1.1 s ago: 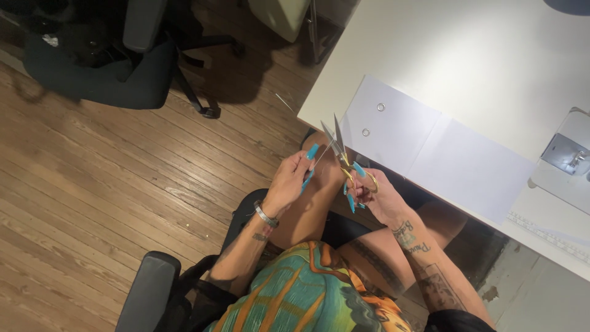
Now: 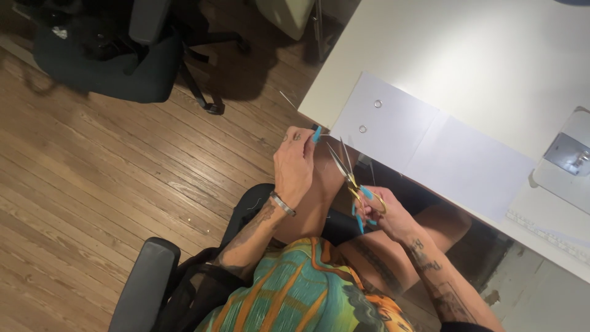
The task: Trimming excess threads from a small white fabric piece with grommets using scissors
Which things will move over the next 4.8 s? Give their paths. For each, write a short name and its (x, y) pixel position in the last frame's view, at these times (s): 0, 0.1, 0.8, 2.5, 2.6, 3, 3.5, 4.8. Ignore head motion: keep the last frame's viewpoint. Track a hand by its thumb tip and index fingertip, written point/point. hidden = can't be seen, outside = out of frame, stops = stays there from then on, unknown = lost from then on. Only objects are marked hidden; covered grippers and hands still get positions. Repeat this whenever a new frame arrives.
gold-handled scissors: (351, 179) (346, 175) (334, 154) outside outside outside outside outside
left hand: (310, 138)/(315, 137) (312, 138)/(316, 138) (311, 149)/(317, 150) (508, 265)/(560, 241) (589, 286)/outside (520, 327)/(510, 318) outside outside
right hand: (361, 191)/(357, 206) (358, 186)/(353, 201) (349, 163)/(335, 178) outside outside outside outside outside

